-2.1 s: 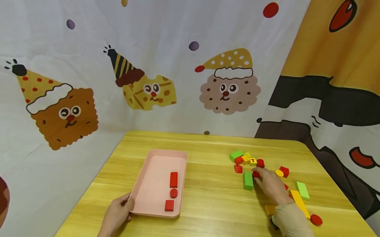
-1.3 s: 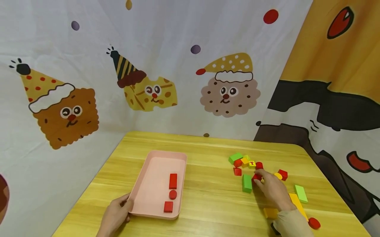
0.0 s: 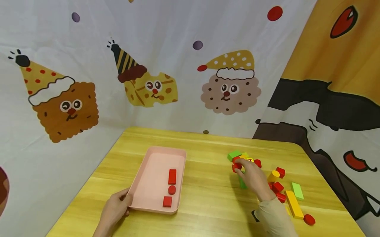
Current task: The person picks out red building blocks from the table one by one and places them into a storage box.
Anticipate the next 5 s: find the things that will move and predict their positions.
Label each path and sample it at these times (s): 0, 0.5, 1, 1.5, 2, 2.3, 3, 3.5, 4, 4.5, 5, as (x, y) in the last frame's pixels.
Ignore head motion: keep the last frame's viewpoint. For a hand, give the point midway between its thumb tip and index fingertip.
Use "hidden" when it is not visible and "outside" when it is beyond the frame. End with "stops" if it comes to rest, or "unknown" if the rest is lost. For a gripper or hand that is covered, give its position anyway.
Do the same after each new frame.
red cylinder block: (236, 167) (222, 165) (200, 170) (172, 179) (158, 192) (156, 198) (157, 200) stops
right hand: (236, 167) (221, 166) (199, 171) (170, 181) (156, 195) (154, 200) (156, 204) (156, 201) (168, 194) (202, 181) (227, 180)

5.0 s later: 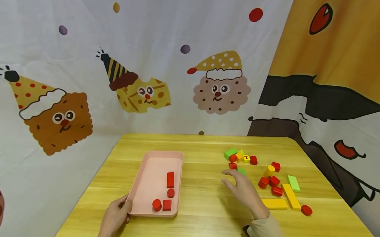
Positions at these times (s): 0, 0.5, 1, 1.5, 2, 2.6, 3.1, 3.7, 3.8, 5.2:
red cylinder block: (263, 182) (263, 182) (263, 182) (263, 182) (263, 182) (262, 181) (258, 177) (245, 175) (243, 175) (203, 181)
right hand: (223, 178) (251, 173) (262, 178) (264, 181) (263, 181) (264, 180) (259, 177) (244, 175) (241, 175) (202, 182)

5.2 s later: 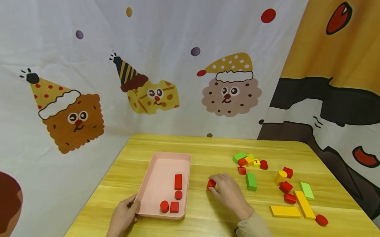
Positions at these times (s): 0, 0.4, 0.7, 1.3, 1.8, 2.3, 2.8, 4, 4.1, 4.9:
red cylinder block: (211, 184) (204, 184) (198, 183) (184, 186) (173, 192) (169, 193) stops
right hand: (210, 185) (203, 185) (196, 184) (182, 189) (172, 194) (168, 195) (169, 195) (214, 173) (219, 172) (239, 168)

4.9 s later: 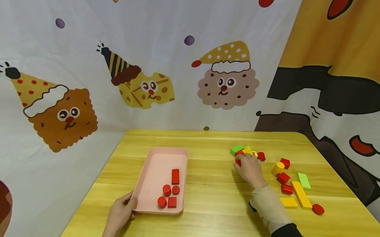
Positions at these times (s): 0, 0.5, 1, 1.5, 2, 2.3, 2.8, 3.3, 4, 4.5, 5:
red trapezoid block: (239, 163) (238, 162) (238, 163) (236, 161) (227, 162) (221, 164) (207, 167) (193, 169) (179, 173) (161, 183) (154, 189)
right hand: (236, 162) (237, 164) (238, 165) (237, 161) (226, 165) (220, 167) (207, 171) (193, 171) (177, 175) (161, 186) (154, 191)

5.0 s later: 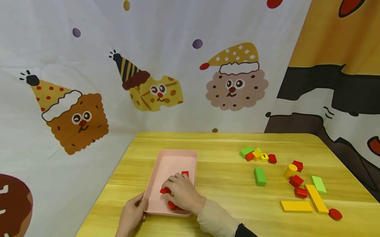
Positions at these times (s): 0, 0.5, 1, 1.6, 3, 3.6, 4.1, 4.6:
red trapezoid block: (164, 191) (162, 199) (162, 205) stops
right hand: (165, 193) (161, 202) (163, 209) (164, 200) (237, 175) (262, 179) (283, 184) (300, 189)

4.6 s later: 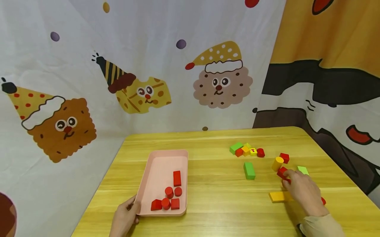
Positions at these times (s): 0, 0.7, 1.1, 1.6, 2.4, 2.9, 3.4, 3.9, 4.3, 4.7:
red hexagonal prism block: hidden (284, 183) (284, 184) (277, 177) (251, 173) (228, 174) (219, 173) (202, 171) (192, 173) (184, 174)
right hand: (286, 180) (286, 183) (286, 183) (276, 177) (249, 175) (228, 177) (218, 173) (201, 172) (191, 173) (182, 176)

